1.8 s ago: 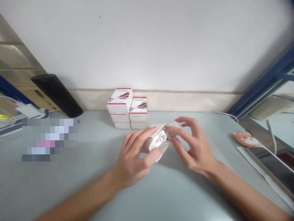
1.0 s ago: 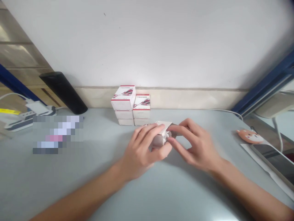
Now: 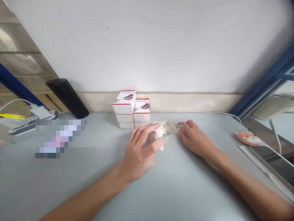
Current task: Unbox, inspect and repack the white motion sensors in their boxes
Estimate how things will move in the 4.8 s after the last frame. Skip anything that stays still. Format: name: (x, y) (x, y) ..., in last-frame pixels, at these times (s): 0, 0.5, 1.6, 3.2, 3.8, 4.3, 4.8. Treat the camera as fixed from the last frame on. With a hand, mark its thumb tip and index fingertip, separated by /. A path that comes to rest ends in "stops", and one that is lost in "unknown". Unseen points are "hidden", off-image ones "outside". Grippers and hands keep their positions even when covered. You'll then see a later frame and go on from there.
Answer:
red and white sensor box: (162, 135) (161, 135) (162, 138) (156, 128) (178, 110) (180, 112) (168, 117)
white motion sensor: hidden hidden hidden (205, 125) (201, 119) (205, 118) (192, 127)
clear plastic bag: hidden hidden hidden (216, 120) (205, 118) (209, 117) (195, 124)
left hand: (148, 142)/(162, 143) (150, 142)/(162, 143) (155, 144)/(169, 146) (153, 135)/(153, 119) (176, 118)/(181, 95) (173, 118)/(182, 107) (168, 148)/(170, 135)
right hand: (181, 130)/(178, 124) (180, 130)/(177, 126) (176, 134)/(171, 132) (250, 105)/(235, 107) (216, 111)/(213, 114) (224, 109)/(218, 113) (210, 112)/(205, 118)

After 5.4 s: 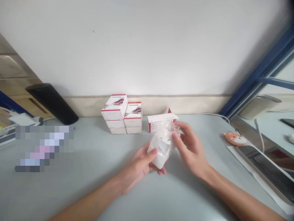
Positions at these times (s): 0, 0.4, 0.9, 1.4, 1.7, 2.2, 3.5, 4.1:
white motion sensor: (159, 149) (166, 155) (151, 152) (152, 152) (152, 152) (154, 149) (157, 156) (157, 157)
clear plastic bag: (163, 139) (175, 133) (183, 117) (175, 115) (170, 114) (161, 112) stops
left hand: (156, 148)/(164, 148) (163, 157)/(167, 155) (148, 141)/(158, 147) (146, 145)/(159, 146) (146, 144)/(159, 145) (148, 141)/(161, 145) (151, 146)/(164, 155) (153, 148)/(165, 155)
right hand: (174, 134)/(173, 125) (190, 124)/(188, 124) (192, 119)/(194, 117) (156, 111)/(154, 100) (164, 127)/(160, 124) (167, 123)/(162, 134) (211, 101)/(208, 108) (204, 105)/(206, 114)

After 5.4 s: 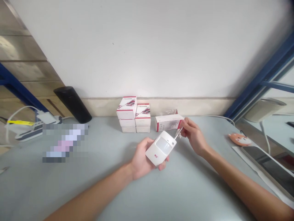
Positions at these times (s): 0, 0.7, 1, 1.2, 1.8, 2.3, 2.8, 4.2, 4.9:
left hand: (155, 140)/(167, 150) (157, 137)/(169, 145) (158, 139)/(170, 147) (160, 139)/(170, 150) (159, 140)/(170, 148) (162, 142)/(172, 148) (161, 144)/(171, 145) (159, 144)/(165, 144) (156, 141)/(164, 141)
right hand: (181, 120)/(185, 130) (182, 119)/(178, 126) (199, 112)/(196, 114) (208, 110)/(206, 110) (210, 105)/(208, 108) (210, 105)/(213, 113) (205, 111)/(209, 112) (203, 110)/(208, 109) (193, 114)/(197, 113)

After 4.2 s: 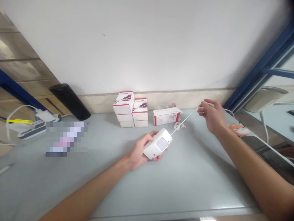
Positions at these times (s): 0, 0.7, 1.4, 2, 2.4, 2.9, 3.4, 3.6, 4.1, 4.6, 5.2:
white motion sensor: (158, 144) (156, 141) (151, 138) (152, 136) (150, 135) (151, 136) (154, 138) (152, 137) (150, 135) (152, 133) (156, 128)
clear plastic bag: (167, 106) (167, 106) (167, 106) (166, 104) (170, 97) (165, 109) (164, 112) (161, 114) (156, 113) (154, 111) (158, 115)
left hand: (155, 137)/(162, 137) (153, 134)/(161, 134) (148, 129)/(159, 132) (150, 129)/(156, 129) (149, 129)/(153, 127) (148, 129)/(156, 128) (149, 131)/(161, 132) (148, 130)/(160, 131) (146, 128)/(157, 131) (148, 131)/(154, 126) (155, 131)/(154, 122)
right hand: (201, 102)/(206, 101) (190, 106)/(194, 106) (166, 126)/(163, 127) (169, 103)/(164, 104) (178, 97)/(177, 101) (173, 109)/(172, 115) (174, 110)/(172, 117) (171, 113)/(169, 120) (163, 118)/(161, 121) (158, 126)/(156, 130) (159, 134)/(157, 129)

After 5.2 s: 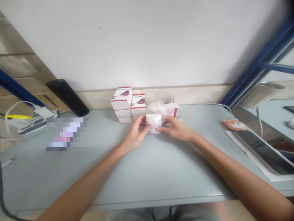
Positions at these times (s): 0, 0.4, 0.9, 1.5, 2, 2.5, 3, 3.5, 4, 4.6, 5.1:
white motion sensor: (154, 123) (155, 124) (154, 125) (154, 125) (145, 118) (142, 117) (150, 116) (153, 118) (152, 123) (154, 117) (144, 127)
clear plastic bag: (156, 110) (154, 120) (154, 123) (154, 124) (148, 118) (145, 117) (152, 116) (154, 117) (153, 122) (155, 118) (144, 127)
left hand: (152, 126)/(151, 117) (156, 133)/(155, 118) (158, 132)/(154, 120) (158, 132)/(154, 122) (144, 114)/(146, 112) (142, 114)/(142, 110) (149, 124)/(145, 111) (150, 124)/(146, 116) (140, 113)/(151, 113) (144, 115)/(146, 124) (139, 116)/(140, 126)
right hand: (157, 129)/(155, 124) (156, 136)/(152, 127) (155, 138)/(150, 128) (156, 139)/(151, 128) (158, 125)/(157, 126) (156, 120)/(154, 118) (164, 117)/(166, 114) (168, 114)/(167, 117) (165, 114)/(164, 118) (167, 109)/(169, 114) (156, 132)/(153, 116)

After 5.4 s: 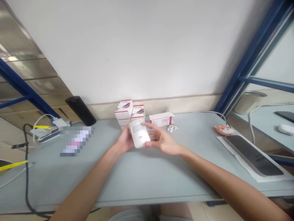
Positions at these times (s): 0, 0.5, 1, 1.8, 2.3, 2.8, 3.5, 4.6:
red and white sensor box: (161, 120) (165, 119) (157, 124) (150, 136) (149, 130) (152, 129) (153, 128) (157, 126)
white motion sensor: (140, 134) (186, 112) (165, 106) (148, 120) hidden hidden hidden hidden
clear plastic bag: (140, 134) (186, 112) (165, 106) (148, 119) hidden hidden hidden hidden
left hand: (137, 122)/(143, 128) (165, 123)/(165, 116) (157, 122)/(151, 107) (149, 138)/(142, 118) (148, 140)/(151, 128) (152, 140)/(147, 126) (152, 138)/(149, 123) (154, 142)/(157, 132)
right hand: (145, 144)/(142, 123) (181, 115)/(187, 107) (166, 118)/(169, 106) (158, 127)/(153, 122) (156, 125)/(155, 121) (156, 127)/(153, 123) (156, 128)/(153, 124) (166, 117)/(164, 116)

